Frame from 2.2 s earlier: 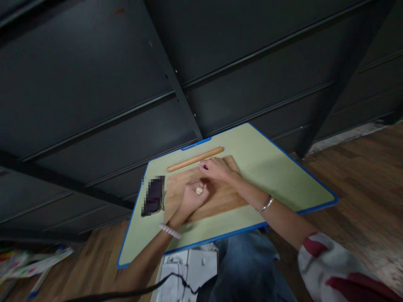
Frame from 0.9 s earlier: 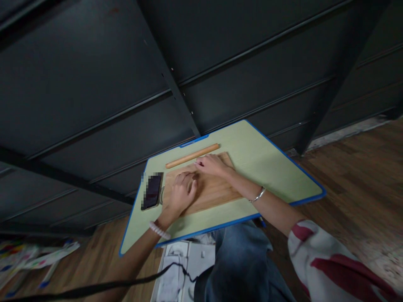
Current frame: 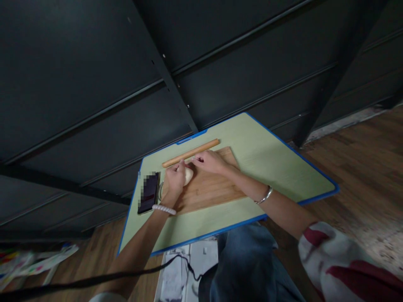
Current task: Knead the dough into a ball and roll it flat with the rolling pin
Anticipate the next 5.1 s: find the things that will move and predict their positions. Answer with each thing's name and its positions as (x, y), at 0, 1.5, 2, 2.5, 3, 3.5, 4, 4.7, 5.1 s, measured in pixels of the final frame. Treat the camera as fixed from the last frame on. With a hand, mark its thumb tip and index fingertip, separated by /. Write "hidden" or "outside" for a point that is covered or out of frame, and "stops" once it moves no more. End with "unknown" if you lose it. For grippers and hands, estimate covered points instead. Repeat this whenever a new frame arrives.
pale dough ball: (188, 174) (199, 175) (195, 175) (197, 173) (199, 171) (194, 164) (192, 173) (192, 179) (193, 182)
left hand: (183, 162)/(187, 168) (206, 170)/(206, 174) (192, 161)/(194, 164) (202, 173)/(204, 171) (206, 169)/(204, 167) (200, 161)/(201, 162) (183, 157)/(189, 159) unknown
right hand: (193, 160)/(199, 166) (197, 151)/(203, 159) (197, 150)/(204, 157) (196, 154)/(202, 161) (195, 153)/(201, 161) (196, 150)/(201, 158) (189, 165)/(186, 171) (184, 173)/(185, 173) (184, 188)/(190, 185)

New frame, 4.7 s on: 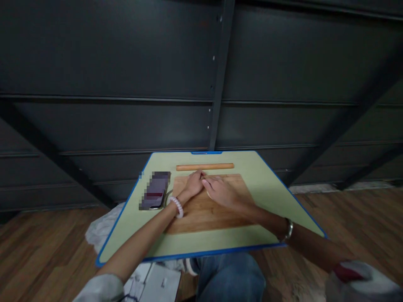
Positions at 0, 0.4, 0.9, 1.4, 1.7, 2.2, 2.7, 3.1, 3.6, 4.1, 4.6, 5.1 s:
pale dough ball: (210, 191) (209, 194) (210, 180) (217, 187) (210, 188) (213, 187) (211, 194) (209, 199) (208, 196) (210, 189) (207, 198) (205, 199)
right hand: (205, 182)/(202, 183) (201, 197)/(203, 196) (210, 162)/(210, 174) (217, 176)/(217, 178) (201, 186)/(205, 186) (207, 175)/(211, 183) (212, 191)/(209, 191) (200, 202)/(202, 203) (200, 183)/(205, 194) (212, 177)/(210, 182) (202, 190)/(202, 200) (193, 195)/(202, 201)

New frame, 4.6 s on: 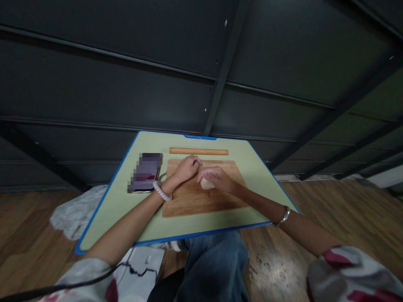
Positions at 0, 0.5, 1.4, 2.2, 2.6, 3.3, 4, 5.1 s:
pale dough ball: (207, 183) (204, 183) (202, 179) (200, 182) (211, 174) (204, 181) (207, 172) (205, 182)
right hand: (203, 174)/(200, 184) (192, 179)/(200, 185) (199, 166)/(199, 169) (186, 180)/(195, 188) (221, 162)/(213, 166) (193, 181)/(194, 185) (212, 158)/(204, 163) (193, 182)/(203, 188)

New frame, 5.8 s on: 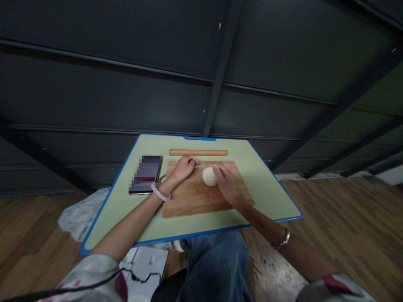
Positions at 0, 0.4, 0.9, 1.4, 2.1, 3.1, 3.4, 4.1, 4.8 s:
pale dough ball: (210, 176) (209, 179) (204, 185) (211, 174) (207, 185) (207, 175) (206, 179) (205, 183) (202, 190)
right hand: (215, 165)/(212, 172) (206, 170)/(200, 177) (191, 186)/(201, 193) (220, 161)/(210, 166) (195, 192)/(201, 190) (213, 162)/(204, 165) (202, 176)/(199, 176) (196, 187)/(199, 185) (190, 192)/(197, 192)

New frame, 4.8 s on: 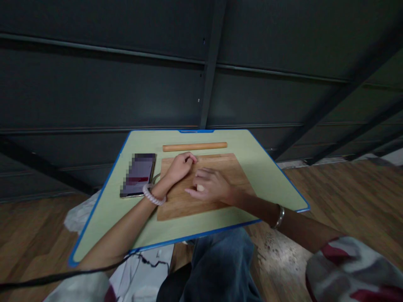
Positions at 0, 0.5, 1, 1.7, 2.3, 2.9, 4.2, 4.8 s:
pale dough ball: (201, 188) (210, 173) (211, 185) (209, 177) (211, 179) hidden (203, 173) (212, 170)
right hand: (187, 191)/(196, 190) (213, 155)/(209, 164) (208, 180)/(204, 185) (202, 176)/(204, 176) (211, 174)/(208, 173) unknown

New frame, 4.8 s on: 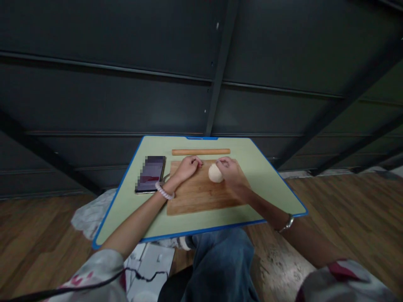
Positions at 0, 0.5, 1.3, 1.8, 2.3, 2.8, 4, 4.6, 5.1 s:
pale dough ball: (215, 173) (208, 185) (214, 177) (210, 183) (210, 182) (219, 175) (217, 171) (211, 172) (210, 176)
right hand: (217, 161)/(216, 161) (197, 189)/(204, 190) (218, 163)/(216, 164) (200, 188)/(204, 189) (200, 175)/(205, 183) (225, 162)/(221, 158) (223, 157)/(218, 162) (205, 172)/(203, 174) (199, 173)/(202, 181)

